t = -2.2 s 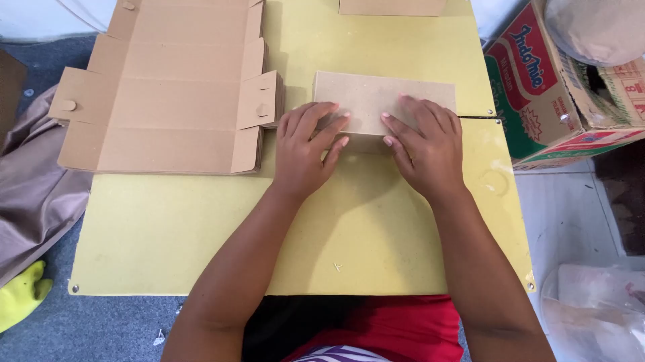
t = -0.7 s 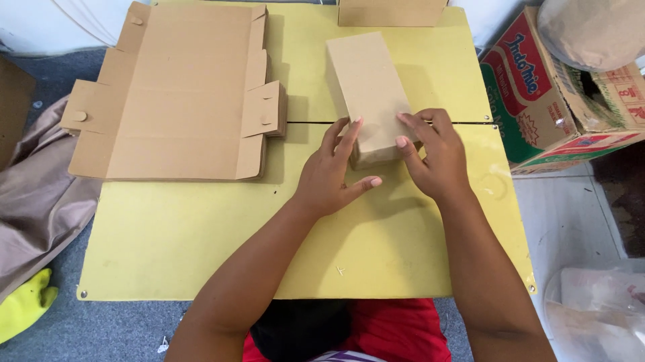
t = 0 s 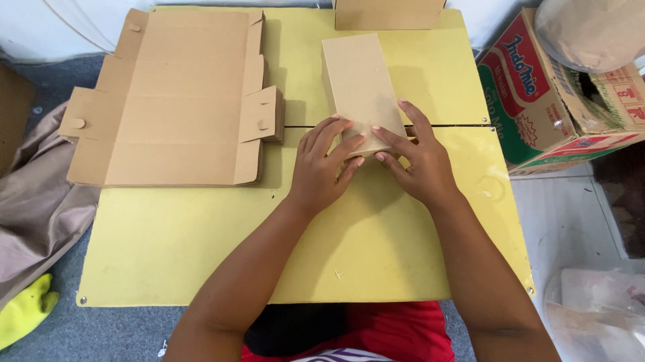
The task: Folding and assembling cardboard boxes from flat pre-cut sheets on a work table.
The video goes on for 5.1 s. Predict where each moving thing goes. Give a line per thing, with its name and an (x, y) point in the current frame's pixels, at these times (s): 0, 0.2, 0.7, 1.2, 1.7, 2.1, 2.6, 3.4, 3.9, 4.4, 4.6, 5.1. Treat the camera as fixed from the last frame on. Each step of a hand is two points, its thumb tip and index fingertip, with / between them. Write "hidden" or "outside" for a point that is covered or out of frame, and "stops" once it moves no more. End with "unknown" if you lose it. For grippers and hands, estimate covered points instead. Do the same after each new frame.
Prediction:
assembled brown cardboard box: (363, 97) (362, 96) (357, 98) (357, 99) (359, 99) (360, 98) (363, 96) (357, 95) (357, 94) (353, 94) (354, 98) (367, 116)
left hand: (361, 158)/(364, 139) (360, 157)/(362, 139) (364, 160)/(363, 150) (363, 160)/(361, 150) (362, 155)/(359, 159) (349, 154)/(343, 153) (354, 155)/(349, 155) (347, 150)/(344, 147) (346, 150)/(343, 146) (348, 153)/(348, 145) (373, 175)/(376, 167) (324, 135)/(300, 98)
right hand: (382, 151)/(376, 129) (378, 152)/(373, 128) (374, 157)/(367, 137) (374, 152)/(375, 147) (373, 153)/(375, 154) (371, 154)/(371, 147) (368, 153)/(369, 148) (387, 146)/(383, 143) (378, 146)/(363, 134) (358, 164)/(368, 119) (369, 172)/(379, 109) (409, 149)/(416, 101)

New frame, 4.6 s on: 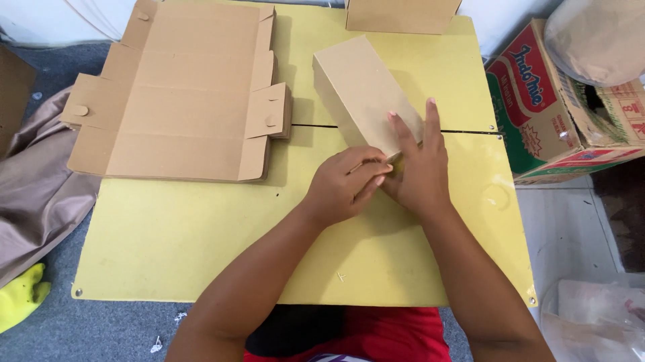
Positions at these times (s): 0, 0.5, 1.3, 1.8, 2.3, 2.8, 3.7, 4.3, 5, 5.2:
assembled brown cardboard box: (367, 99) (381, 118) (379, 109) (379, 108) (385, 110) (383, 113) (360, 61) outside outside outside
stack of flat pre-cut cardboard sheets: (186, 90) (186, 90) (186, 90) (187, 92) (185, 101) (189, 133) (190, 117) stops
single pre-cut cardboard sheet: (186, 87) (186, 87) (186, 87) (187, 89) (185, 99) (189, 131) (188, 108) stops
left hand: (383, 177)/(386, 169) (335, 134)/(314, 96) (341, 154)/(322, 106) (294, 147)/(257, 110) (250, 159)/(247, 157) (263, 182)/(256, 158) (308, 120)/(293, 75) (219, 1)/outside outside/(223, 2) outside/(225, 3)
right hand: (377, 174)/(391, 111) (419, 153)/(430, 104) (428, 131)/(444, 103) (433, 127)/(448, 102) (435, 129)/(449, 105) (435, 132)/(450, 105) (424, 112)/(442, 80) (335, 8)/outside (320, 7)/outside (324, 28)/(328, 6)

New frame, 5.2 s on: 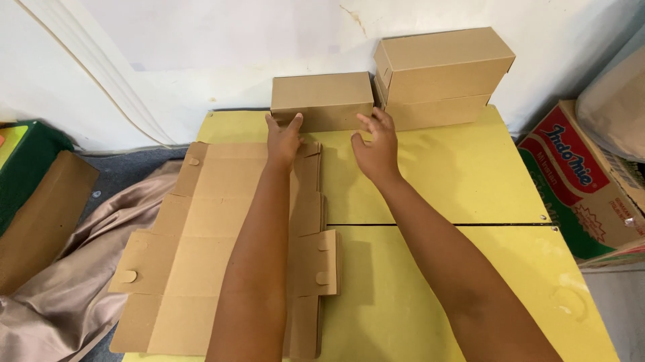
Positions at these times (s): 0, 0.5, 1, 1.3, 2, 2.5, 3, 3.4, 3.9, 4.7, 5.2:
assembled brown cardboard box: (322, 100) (329, 101) (331, 115) stops
stack of flat pre-cut cardboard sheets: (238, 244) (238, 244) (238, 244) (238, 244) (238, 244) (238, 244) (238, 244) (238, 244) (238, 244) (232, 239) (227, 236)
single pre-cut cardboard sheet: (238, 242) (238, 242) (238, 242) (238, 242) (232, 257) (232, 260) (259, 271) (306, 279) (469, 287) (500, 267) (499, 265)
left hand: (302, 114)/(265, 117) (311, 115)/(275, 111) (329, 199)/(306, 165) (343, 263)/(316, 213) (337, 291)/(319, 240) (301, 263)/(306, 246) (320, 281)/(328, 266) (343, 333)/(355, 303) (298, 265)/(293, 236) (308, 273)/(297, 241) (296, 267)/(285, 236)
right hand: (356, 136)/(359, 116) (387, 138)/(397, 114) (370, 211)/(360, 188) (358, 246)/(348, 217) (353, 293)/(344, 250) (353, 295)/(334, 261) (364, 278)/(366, 228) (388, 272)/(387, 272) (447, 284)/(435, 262) (417, 268)/(423, 231) (416, 270)/(421, 230)

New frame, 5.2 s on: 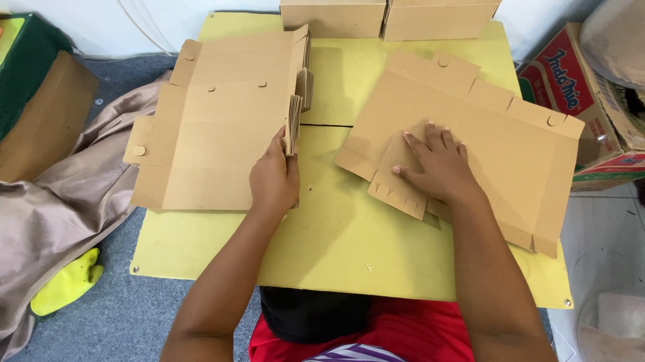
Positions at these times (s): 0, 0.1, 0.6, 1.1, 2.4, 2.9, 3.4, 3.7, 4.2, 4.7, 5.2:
single pre-cut cardboard sheet: (466, 147) (465, 147) (466, 148) (457, 143) (436, 141) (425, 127) stops
left hand: (292, 158)/(283, 130) (289, 158)/(280, 132) (304, 162)/(291, 125) (297, 173)/(300, 138) (378, 233)/(396, 178) (372, 179)/(370, 170) (361, 156)/(359, 133) (366, 168)/(368, 150) (384, 185)/(388, 164) (390, 188)/(388, 152) (382, 179)/(381, 162)
right hand: (397, 168)/(407, 137) (397, 168)/(407, 137) (396, 169)/(407, 137) (394, 173)/(399, 138) (399, 182)/(388, 153) (398, 178)/(391, 166) (409, 156)/(407, 148) (404, 160)/(418, 135) (401, 165)/(406, 145) (393, 178)/(394, 150) (393, 178)/(391, 160)

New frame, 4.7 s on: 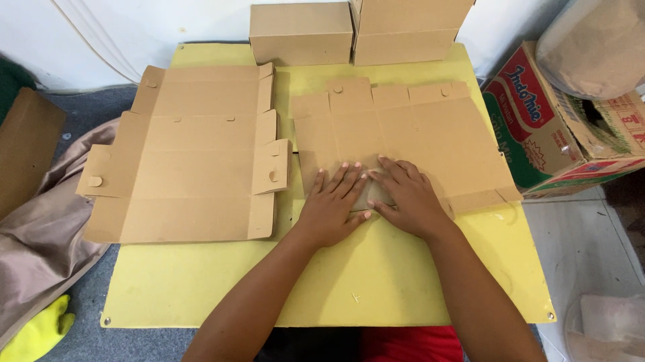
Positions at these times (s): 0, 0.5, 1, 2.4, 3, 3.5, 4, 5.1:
single pre-cut cardboard sheet: (400, 154) (401, 152) (423, 147) (335, 141) (333, 140) (350, 145) (361, 124) (368, 140)
left hand: (370, 215)/(366, 178) (362, 205)/(360, 188) (352, 188)/(341, 157) (371, 208)/(364, 216) (255, 163)/(228, 147) (271, 159)/(267, 137) (278, 163)/(258, 130) (273, 159)/(266, 139)
right hand: (373, 204)/(372, 176) (372, 204)/(369, 186) (388, 185)/(384, 172) (406, 179)/(408, 177) (407, 177)/(412, 178) (441, 175)/(440, 180) (437, 167)/(460, 139) (387, 195)/(384, 194)

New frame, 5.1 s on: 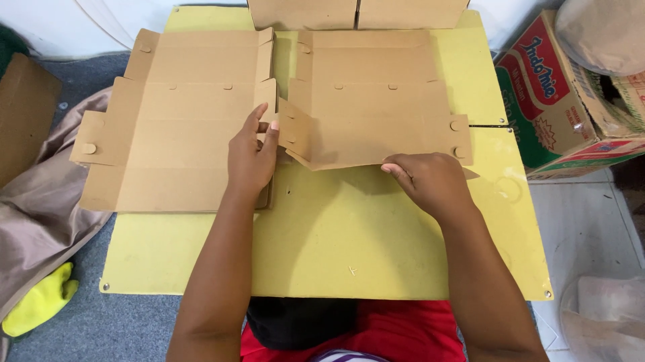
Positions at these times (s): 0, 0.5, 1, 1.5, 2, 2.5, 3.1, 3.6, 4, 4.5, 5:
single pre-cut cardboard sheet: (371, 109) (381, 113) (379, 109) (382, 111) (371, 106) (360, 118) (362, 118) (360, 117) (361, 116) (368, 117) (365, 125)
left hand: (270, 127)/(263, 106) (317, 162)/(312, 121) (315, 151)/(309, 131) (299, 143)/(298, 130) (290, 129)/(292, 117) (357, 186)/(347, 148) (360, 188)/(348, 149) (363, 188)/(354, 153) (351, 167)/(352, 149) (372, 199)/(362, 154) (373, 190)/(372, 163)
right hand: (388, 167)/(385, 167) (395, 159)/(407, 156) (404, 139)/(416, 134) (392, 151)/(395, 127) (382, 157)/(387, 128) (364, 167)/(369, 138) (380, 159)/(385, 130) (381, 150)/(380, 125) (364, 178)/(359, 153) (369, 171)/(369, 144) (394, 147)/(407, 120)

